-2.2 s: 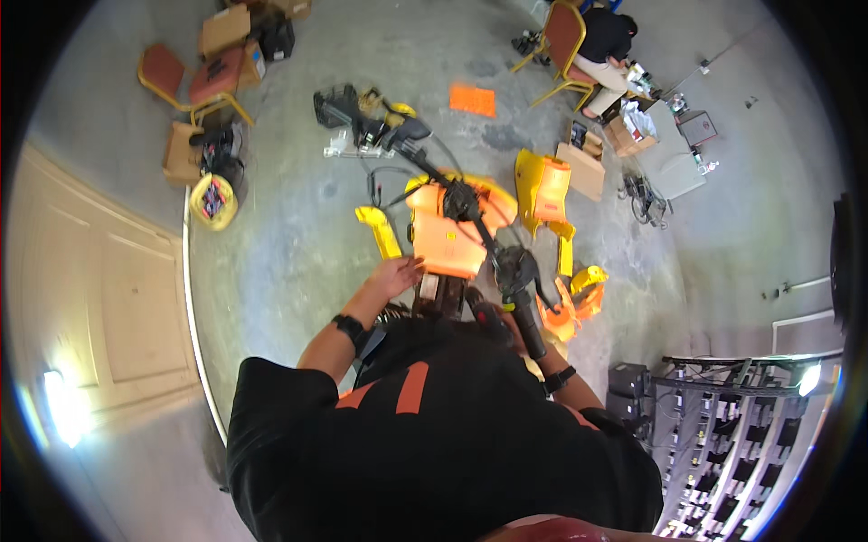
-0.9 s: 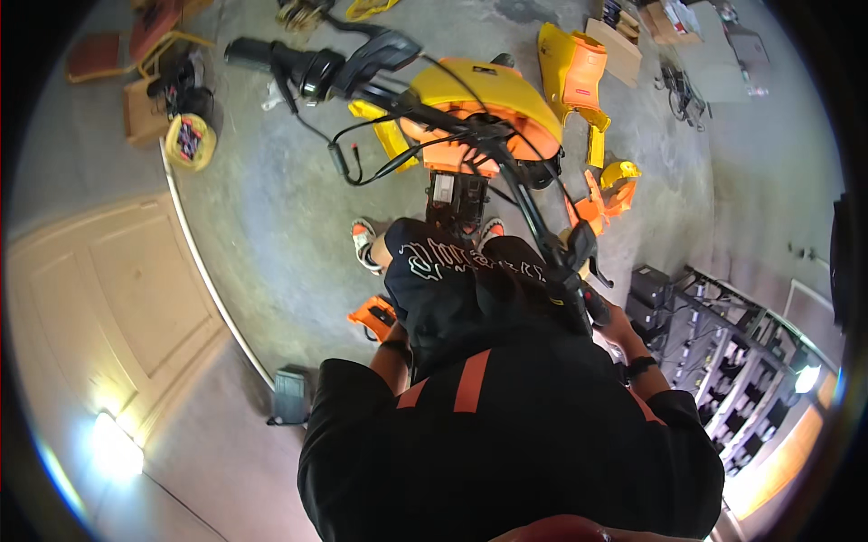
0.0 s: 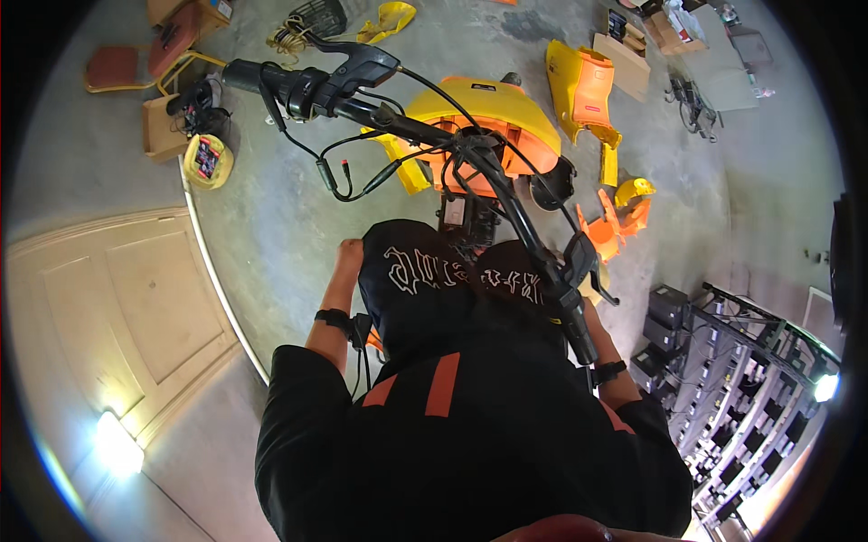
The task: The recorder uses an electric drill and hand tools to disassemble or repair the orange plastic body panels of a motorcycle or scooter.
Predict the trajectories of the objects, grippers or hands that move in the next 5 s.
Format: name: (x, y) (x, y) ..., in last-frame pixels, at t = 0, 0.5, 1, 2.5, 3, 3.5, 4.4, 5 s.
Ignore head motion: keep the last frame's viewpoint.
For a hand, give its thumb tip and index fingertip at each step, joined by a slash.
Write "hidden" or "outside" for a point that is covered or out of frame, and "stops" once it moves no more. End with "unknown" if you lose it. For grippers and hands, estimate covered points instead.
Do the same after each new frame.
blue cordless drill: (550, 301) (510, 284) (503, 300) (499, 248) (480, 222) (476, 220) (479, 224) (497, 228)
left hand: (363, 240)/(366, 245) (382, 265)/(392, 267) (307, 346)/(315, 346) (441, 147)/(468, 141) (447, 133)/(460, 136) (467, 126)/(472, 128) (419, 123)/(426, 127) (460, 119)/(454, 109)
right hand: (557, 310)/(560, 286) (511, 302)/(513, 261) (508, 318)/(506, 277) (470, 269)/(473, 252) (462, 232)/(467, 218) (462, 229)/(473, 210) (465, 245)/(478, 209) (479, 248)/(485, 234)

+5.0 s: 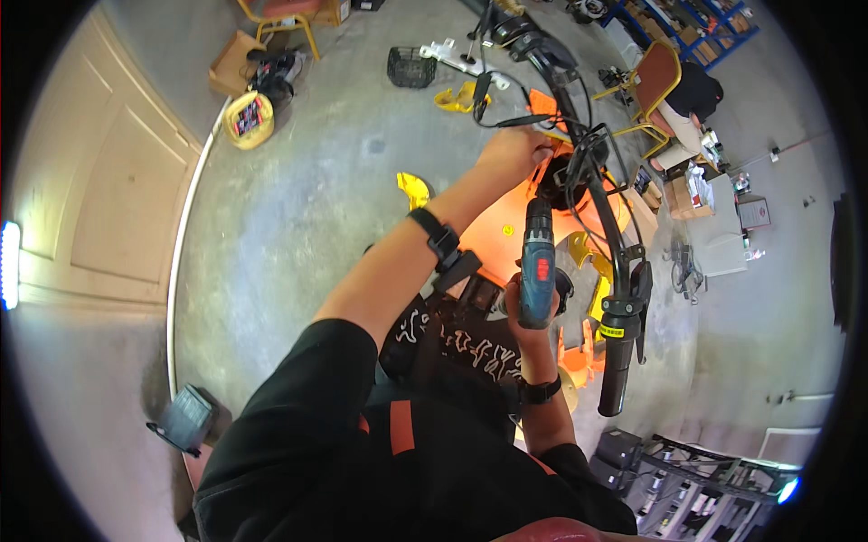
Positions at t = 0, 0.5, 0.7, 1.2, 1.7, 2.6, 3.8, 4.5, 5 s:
blue cordless drill: (537, 267) (524, 305) (524, 302) (504, 295) (510, 298) (523, 289) (543, 219) stops
left hand: (546, 151)/(542, 144) (549, 158)/(546, 148) (549, 156)/(547, 145) (539, 158)/(540, 151) (543, 155)/(546, 148) (548, 149)/(548, 138) (540, 140)/(555, 132) (542, 132)/(557, 133) (546, 137)/(551, 127)
right hand: (511, 284)/(522, 271) (503, 323)/(510, 316) (504, 318)/(508, 309) (489, 316)/(497, 301) (494, 315)/(500, 303) (505, 311)/(515, 292) (525, 241)/(551, 210) (523, 238)/(550, 202) (516, 238)/(545, 209)

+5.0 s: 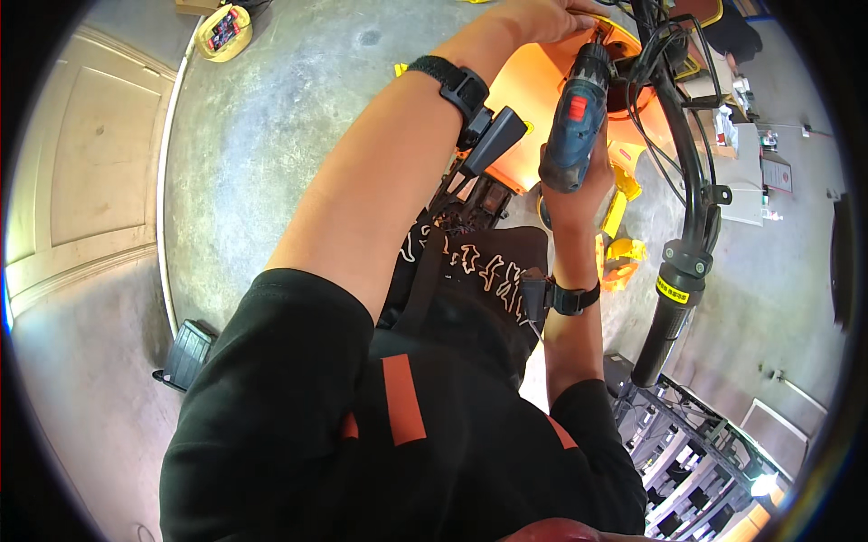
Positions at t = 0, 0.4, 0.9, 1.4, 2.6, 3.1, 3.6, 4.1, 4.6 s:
blue cordless drill: (576, 119) (570, 119) (563, 116) (554, 111) (529, 106) (535, 105) (572, 188) (588, 157) (612, 126)
left hand: (585, 25)/(591, 16) (585, 25)/(598, 17) (585, 30)/(594, 21) (581, 32)/(583, 25) (554, 27)/(551, 24) (553, 21)/(552, 23) (581, 18)/(579, 23) (639, 48)/(633, 58) (648, 50)/(636, 58)
right hand: (546, 139)/(586, 108) (545, 140)/(594, 106) (540, 134)/(593, 103) (531, 133)/(586, 97) (513, 128)/(563, 102) (518, 132)/(579, 101) (544, 203)/(591, 168) (567, 160)/(615, 123) (561, 155)/(611, 117)

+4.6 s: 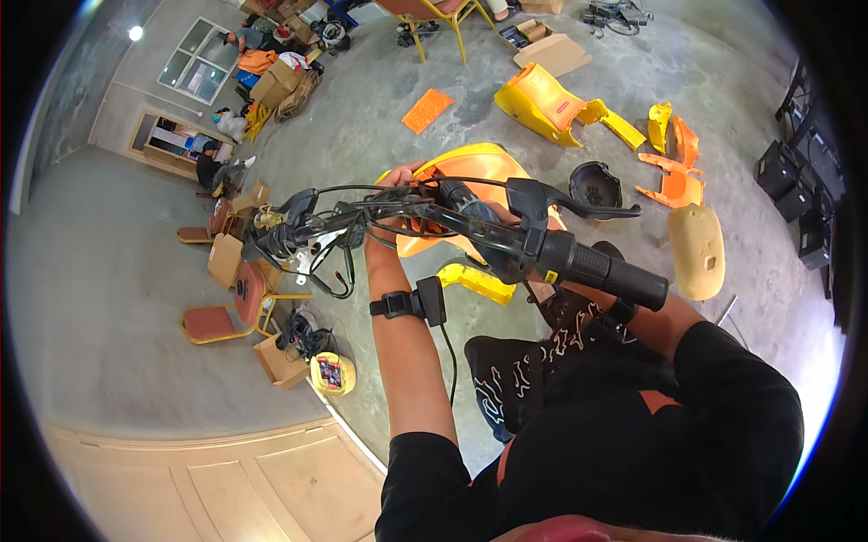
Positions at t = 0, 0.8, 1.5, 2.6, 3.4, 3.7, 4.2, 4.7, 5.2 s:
blue cordless drill: (472, 214) (488, 241) (489, 248) (605, 284) (598, 299) (594, 299) (594, 299) (598, 302) (615, 274)
black scooter handlebar: (407, 206) (407, 206) (407, 206) (378, 223) (397, 211) (394, 217) (389, 217) (397, 212) (407, 223)
left hand: (408, 169)/(424, 164) (408, 168)/(423, 164) (413, 168)/(426, 162) (249, 233)/(249, 223) (294, 323)/(303, 317) (289, 312)/(296, 305) (285, 294)/(291, 285) (292, 315)/(290, 297) (295, 325)/(296, 312)
right hand: (486, 266)/(464, 215) (482, 276)/(463, 223) (495, 282)/(476, 229) (620, 302)/(600, 262) (622, 299)/(594, 272) (618, 297)/(586, 274) (620, 299)/(589, 274) (620, 298)/(593, 277) (633, 283)/(621, 256)

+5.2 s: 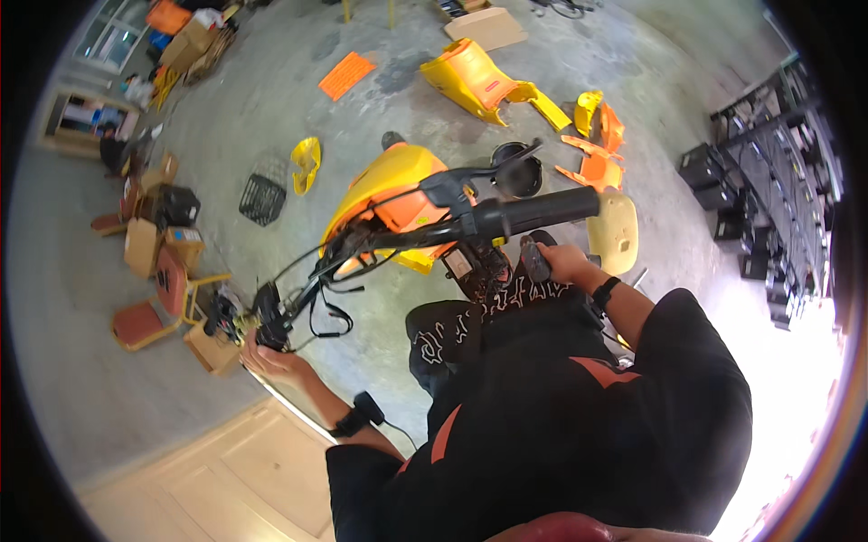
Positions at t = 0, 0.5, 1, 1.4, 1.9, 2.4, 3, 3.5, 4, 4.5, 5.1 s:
blue cordless drill: (536, 262) (624, 314) (645, 306) (656, 270) (637, 176) (606, 96) (580, 103) (594, 109) (608, 117) (621, 121) (614, 111)
black scooter handlebar: (359, 244) (389, 222) (409, 186) (385, 146) (389, 120) (390, 141) (353, 252) (362, 247) (363, 250) (354, 250) (347, 314)
left hand: (260, 348)/(254, 331) (349, 247)/(334, 222) (415, 141)/(402, 133) (375, 79)/(359, 95) (411, 70)/(408, 93) (523, 124)/(509, 123) (549, 269)/(546, 269) (515, 301)/(471, 338) (519, 296)/(480, 328) (514, 308)/(480, 338) (509, 352)/(503, 382)
right hand: (552, 270)/(541, 245) (620, 323)/(624, 325) (641, 317)/(641, 321) (652, 282)/(652, 284) (682, 257)/(684, 257) (614, 107)/(616, 106) (595, 109)/(597, 109) (627, 124)/(630, 123) (625, 131)/(615, 125) (641, 130)/(640, 127) (627, 114)/(623, 111)

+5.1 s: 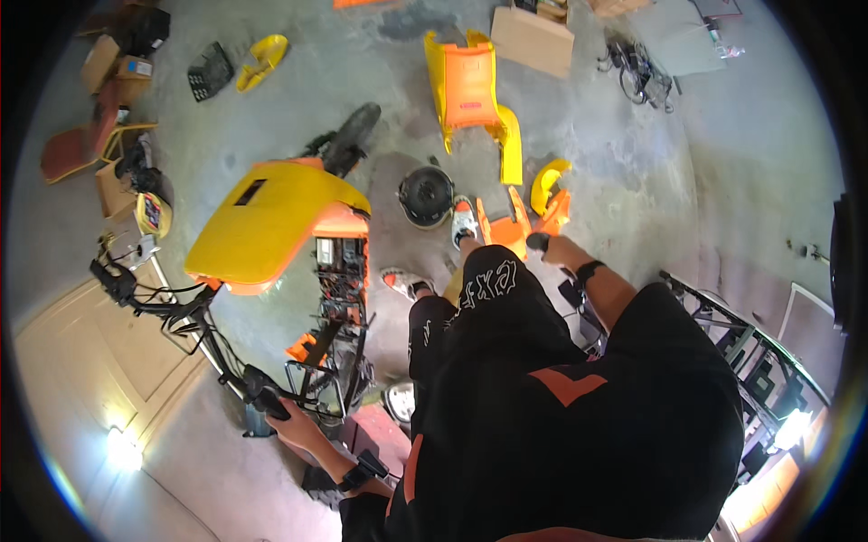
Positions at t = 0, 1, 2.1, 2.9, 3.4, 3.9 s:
blue cordless drill: (538, 244) (534, 207) (509, 241) (550, 312) (539, 315) (576, 318)
black scooter handlebar: (193, 312) (200, 322) (193, 378) (203, 313) (191, 304) (180, 299)
left hand: (279, 398)/(273, 407) (290, 387)/(285, 393) (303, 382)/(293, 376) (295, 382)/(279, 379) (273, 393)/(268, 392) (260, 329)/(256, 328)
right hand: (545, 258)/(547, 249) (544, 226)/(547, 223) (526, 258)/(538, 256) (550, 333)/(553, 333) (536, 333)/(540, 332) (567, 319)/(562, 322)

